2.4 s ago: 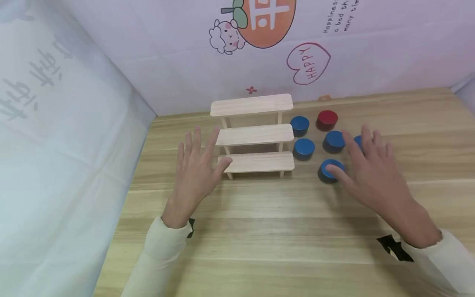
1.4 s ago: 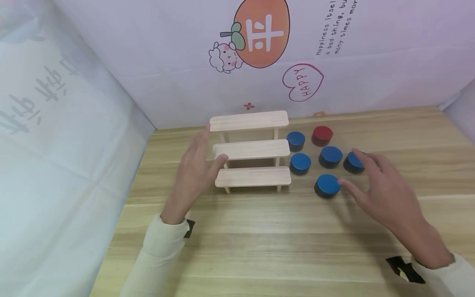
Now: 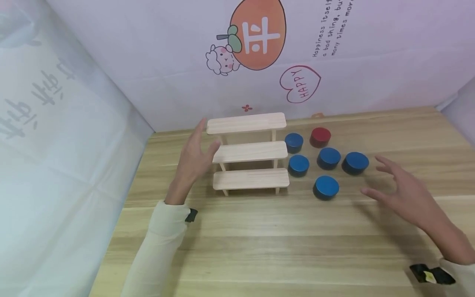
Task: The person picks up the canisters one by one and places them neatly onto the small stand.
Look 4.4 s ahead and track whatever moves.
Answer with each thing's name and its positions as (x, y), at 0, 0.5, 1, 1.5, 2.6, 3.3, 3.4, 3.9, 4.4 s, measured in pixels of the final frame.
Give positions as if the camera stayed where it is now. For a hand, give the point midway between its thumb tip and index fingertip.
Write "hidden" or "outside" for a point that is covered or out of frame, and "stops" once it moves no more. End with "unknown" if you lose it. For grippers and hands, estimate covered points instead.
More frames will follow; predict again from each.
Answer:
right hand: (373, 171) (372, 169) (378, 169) (376, 162) (366, 161) (358, 159) (357, 159) (359, 162) (361, 159)

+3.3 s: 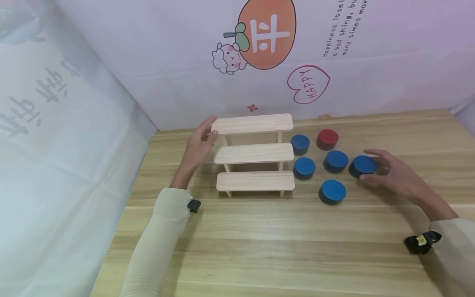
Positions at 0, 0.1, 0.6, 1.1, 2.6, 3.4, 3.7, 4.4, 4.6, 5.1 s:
blue round canister: (363, 167) (364, 167) (364, 168) (368, 166) (348, 146) (331, 131) (321, 127) (294, 122) (284, 121) (264, 117)
right hand: (367, 163) (366, 163) (367, 166) (370, 163) (349, 143) (332, 128) (322, 123) (295, 119) (284, 118) (264, 115)

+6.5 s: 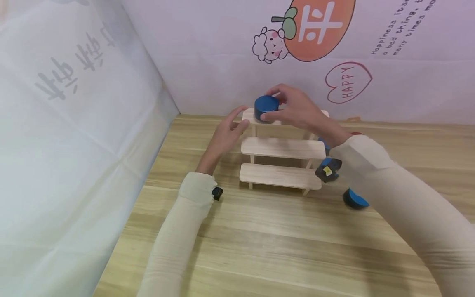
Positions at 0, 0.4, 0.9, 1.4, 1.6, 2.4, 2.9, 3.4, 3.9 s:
right hand: (269, 107) (266, 107) (267, 107) (280, 107) (288, 107) (341, 115) (361, 121) (383, 126) (400, 133)

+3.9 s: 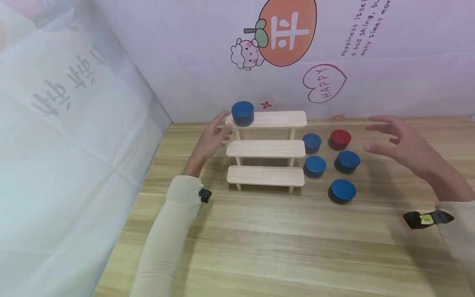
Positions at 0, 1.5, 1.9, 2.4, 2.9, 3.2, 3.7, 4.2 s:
right hand: (372, 129) (372, 154) (366, 157) (359, 156) (353, 156) stops

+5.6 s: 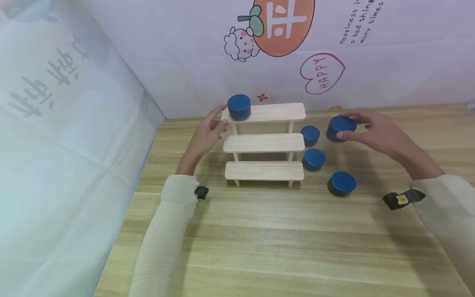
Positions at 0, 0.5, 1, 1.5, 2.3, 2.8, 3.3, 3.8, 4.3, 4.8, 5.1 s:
blue round canister: (341, 129) (337, 118) (325, 111) (313, 106) (293, 103) (288, 104) (284, 104) stops
left hand: (231, 112) (230, 112) (230, 113) (230, 113) (230, 112) (230, 112) (230, 112) (230, 112) (230, 113) (228, 122) (229, 125)
right hand: (345, 123) (338, 113) (329, 104) (317, 98) (295, 96) unknown

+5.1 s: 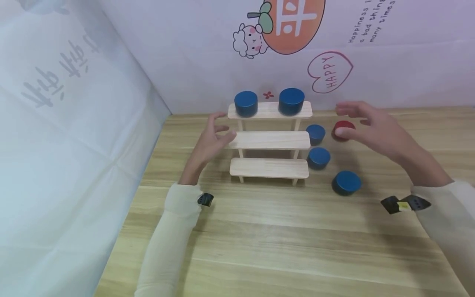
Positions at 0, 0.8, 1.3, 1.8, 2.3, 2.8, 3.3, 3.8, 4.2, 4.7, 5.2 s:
blue round canister: (347, 183) (347, 183) (347, 183) (347, 183) (347, 183) (347, 183) (347, 181) (345, 180) (344, 175) (343, 162) (325, 149)
left hand: (235, 122) (237, 131) (240, 135) stops
right hand: (340, 116) (347, 151) (351, 167) (361, 174) (366, 177) (358, 179) (349, 179) (347, 180) (347, 175) (345, 161) (327, 148)

